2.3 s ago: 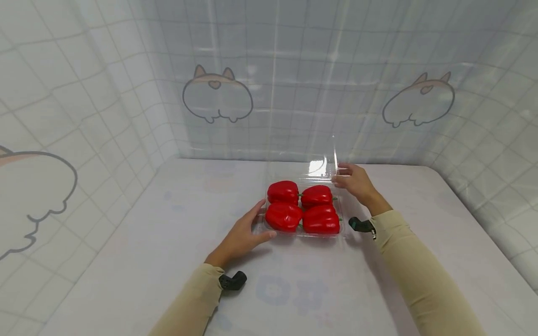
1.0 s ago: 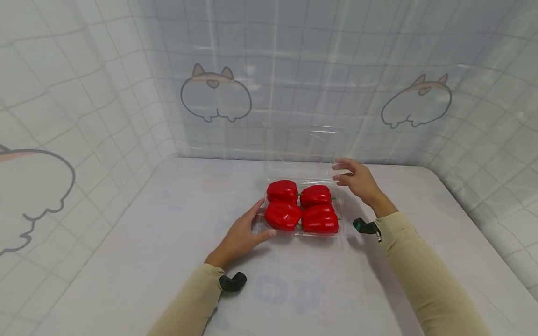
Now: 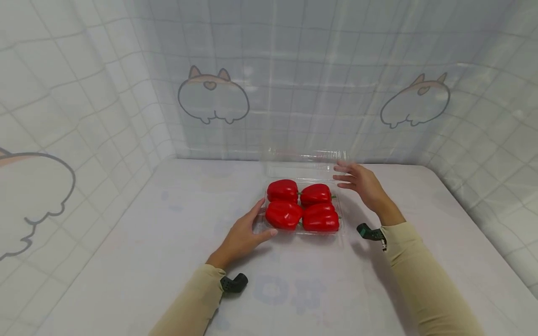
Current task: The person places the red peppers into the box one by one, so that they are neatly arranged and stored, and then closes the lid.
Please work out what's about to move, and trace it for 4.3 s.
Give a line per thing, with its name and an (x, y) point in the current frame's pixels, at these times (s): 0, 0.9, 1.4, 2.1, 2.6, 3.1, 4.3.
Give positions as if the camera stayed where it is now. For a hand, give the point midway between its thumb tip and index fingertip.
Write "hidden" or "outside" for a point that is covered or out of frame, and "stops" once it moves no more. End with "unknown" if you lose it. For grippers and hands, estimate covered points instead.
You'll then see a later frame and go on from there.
clear plastic hinged box lid: (306, 158) (307, 182) (305, 194) (303, 194) stops
left hand: (264, 217) (264, 216) (264, 215) (262, 213) (256, 209) stops
right hand: (336, 164) (333, 176) (331, 189) (330, 191) (331, 191) (332, 193) (336, 199)

